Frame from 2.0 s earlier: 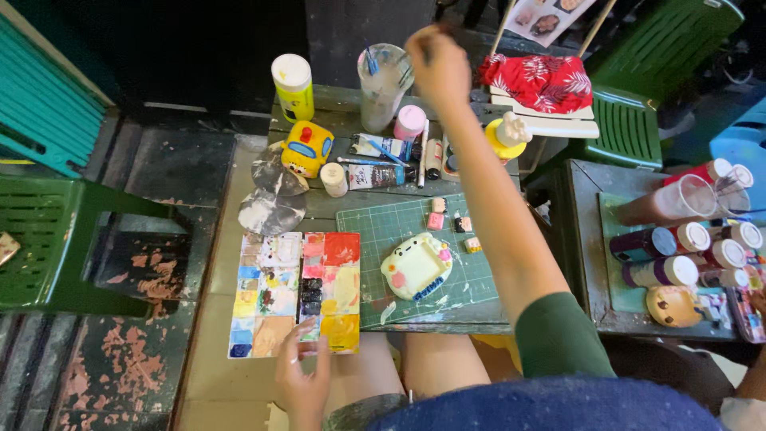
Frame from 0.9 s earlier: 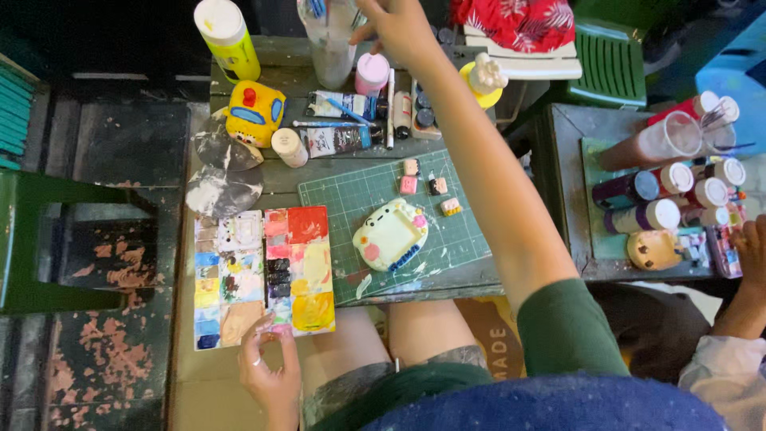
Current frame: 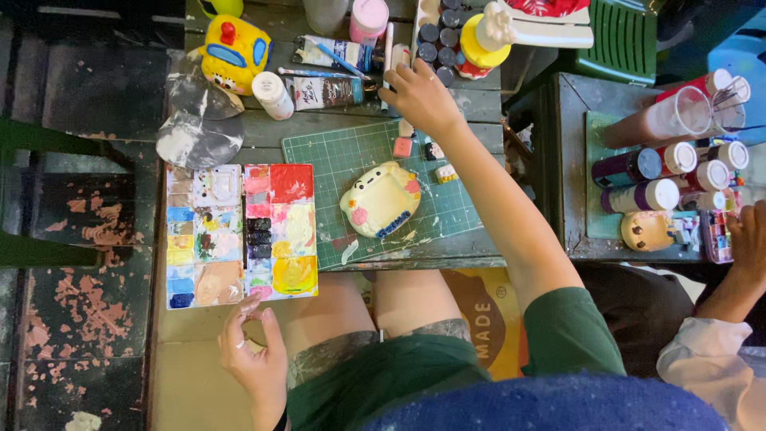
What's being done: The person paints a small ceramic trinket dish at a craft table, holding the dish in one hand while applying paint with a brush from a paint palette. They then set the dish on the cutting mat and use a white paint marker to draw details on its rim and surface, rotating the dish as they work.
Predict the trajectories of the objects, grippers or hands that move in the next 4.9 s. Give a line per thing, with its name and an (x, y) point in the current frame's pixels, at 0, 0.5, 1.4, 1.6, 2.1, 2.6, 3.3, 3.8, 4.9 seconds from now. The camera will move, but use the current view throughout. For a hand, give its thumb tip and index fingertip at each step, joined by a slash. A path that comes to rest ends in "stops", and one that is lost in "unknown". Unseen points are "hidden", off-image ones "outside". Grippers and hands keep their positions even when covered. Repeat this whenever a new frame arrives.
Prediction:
white paint marker: (388, 62) (514, 127) (450, 296) (461, 303) (487, 206) (474, 219) (472, 233) (480, 228) (479, 219)
small yellow-haired face cube: (446, 174) (446, 174) (446, 174) (446, 174) (446, 174) (448, 213) (446, 224) (456, 218) (464, 212)
small white marker cap: hidden hidden (424, 318) (438, 324) (492, 243) (469, 254) (465, 266) (464, 258) (452, 242)
left hand: (268, 313)/(253, 301) (319, 310)/(311, 300) (426, 322)/(420, 310) (445, 328)/(438, 317) (412, 296)/(404, 274) (428, 261)/(419, 241) (415, 257)/(404, 239) (384, 258)/(352, 229) (411, 246)/(360, 222)
right hand: (389, 94)/(372, 84) (560, 151)/(570, 140) (453, 315)/(446, 301) (442, 307)/(445, 310) (471, 205)/(497, 193) (455, 218)/(480, 205) (453, 231)/(480, 219) (457, 224)/(487, 216) (462, 217)/(485, 207)

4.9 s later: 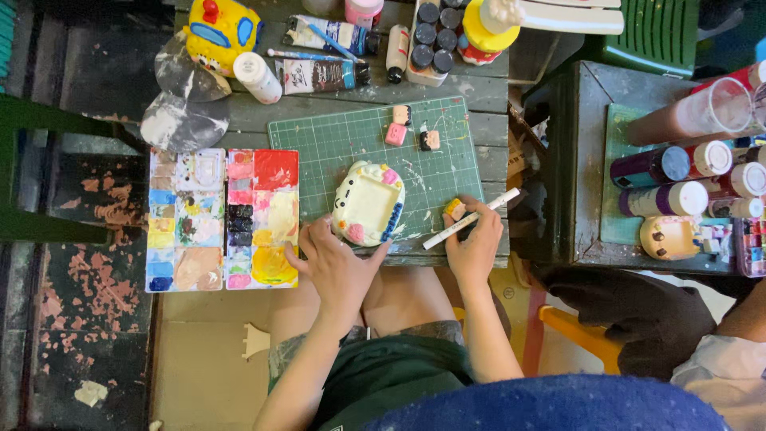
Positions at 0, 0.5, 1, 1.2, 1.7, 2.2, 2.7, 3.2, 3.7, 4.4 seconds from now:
white paint marker: (472, 218) (451, 294) (557, 257) (492, 278) (433, 268) (453, 260) (451, 280) (442, 298) (449, 319) (475, 316)
small white marker cap: (432, 242) (396, 303) (367, 342) (347, 294) (329, 255) (360, 275) (390, 285) (395, 308) (414, 332) (459, 261)
left hand: (386, 243)/(329, 216) (399, 310)/(394, 297) (379, 345)/(382, 356) (348, 296)/(352, 297) (365, 253)/(330, 235) (371, 274)/(362, 264) (391, 291)/(389, 276) (403, 315)/(397, 314) (411, 314)/(407, 337) (427, 347)/(426, 335)
right hand: (446, 215)/(469, 205) (405, 292)/(413, 298) (536, 238)/(525, 250) (457, 243)/(469, 248) (403, 230)/(398, 239) (427, 242)/(420, 258) (410, 265)/(415, 282) (479, 267)/(461, 287) (471, 290)/(465, 314) (451, 285)/(459, 286)

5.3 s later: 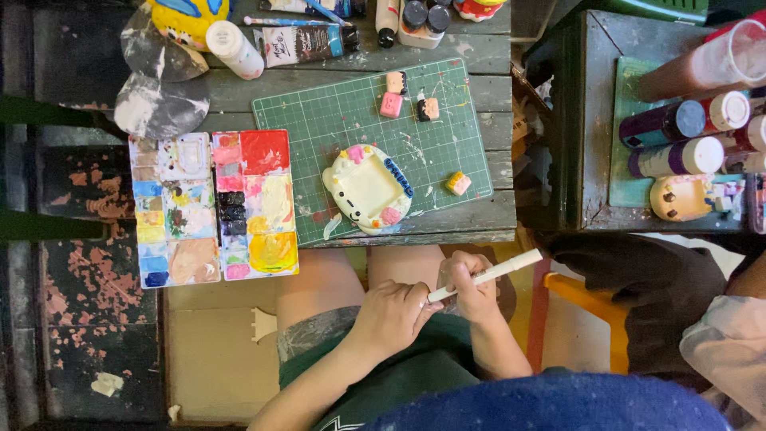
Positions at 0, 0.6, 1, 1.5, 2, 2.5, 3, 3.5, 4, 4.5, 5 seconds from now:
white paint marker: (485, 277) (473, 233) (463, 204) stops
small white marker cap: (436, 296) (354, 250) (352, 227) (356, 220) stops
left hand: (439, 308)/(420, 305) (399, 249)/(355, 240) (399, 224)/(349, 208) (394, 213)/(349, 199) stops
right hand: (454, 269)/(452, 289) (431, 198)/(437, 203) (421, 181)/(419, 197) (411, 189)/(416, 203) stops

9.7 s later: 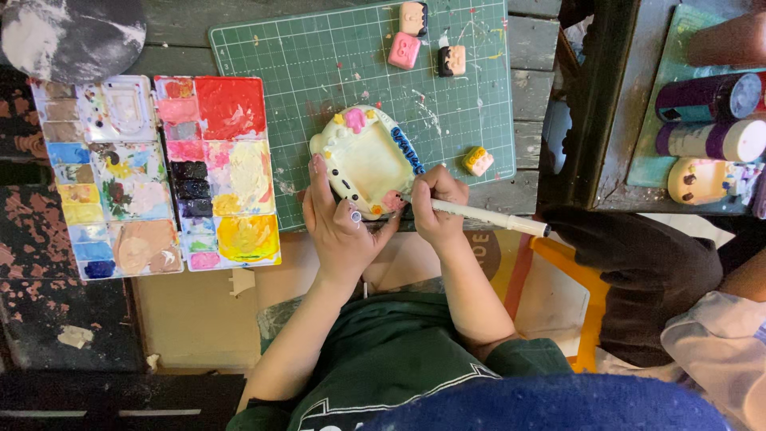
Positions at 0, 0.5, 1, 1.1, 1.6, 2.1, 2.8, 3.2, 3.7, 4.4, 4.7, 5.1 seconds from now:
white paint marker: (475, 214) (475, 214) (475, 215) (476, 216) (476, 215) (486, 245) (484, 232) (509, 201) (492, 158) stops
cream decorated ceramic trinket dish: (365, 162) (366, 161) (365, 161) (365, 161) (365, 161) (368, 165) (375, 169) (388, 169) (380, 153) stops
small white marker cap: (356, 215) (355, 217) (354, 217) (355, 217) (355, 218) (354, 221) (338, 230) (328, 249) (340, 205) stops
left hand: (398, 208)/(352, 200) (400, 205)/(351, 200) (399, 206)/(350, 200) (399, 206)/(350, 200) (400, 206)/(353, 201) (401, 206)/(351, 203) (399, 223)/(338, 208) (404, 230)/(336, 220) (409, 192)/(341, 167) (401, 190)/(333, 161) (400, 192)/(336, 161) (398, 193)/(335, 154)
right hand: (418, 178)/(423, 192) (418, 178)/(422, 191) (419, 178)/(422, 191) (417, 179)/(421, 191) (419, 178)/(422, 191) (449, 188)/(452, 190) (445, 173)/(454, 178) (466, 158)/(463, 171) (441, 113)/(438, 132) stops

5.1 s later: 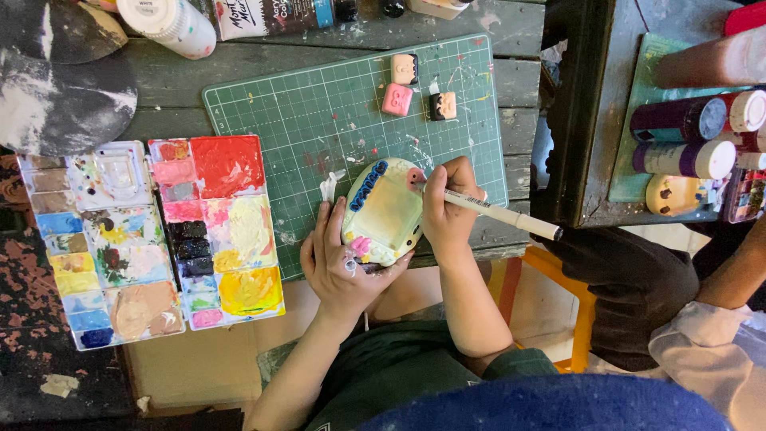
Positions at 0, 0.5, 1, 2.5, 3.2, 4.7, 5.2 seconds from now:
white paint marker: (490, 211) (491, 211) (518, 221) (492, 221) stops
left hand: (406, 245)/(347, 220) (409, 248)/(348, 231) (412, 248)/(352, 238) stops
right hand: (439, 166)/(437, 183) (441, 168)/(439, 185) (477, 179)/(470, 192) (444, 176)/(443, 192) stops

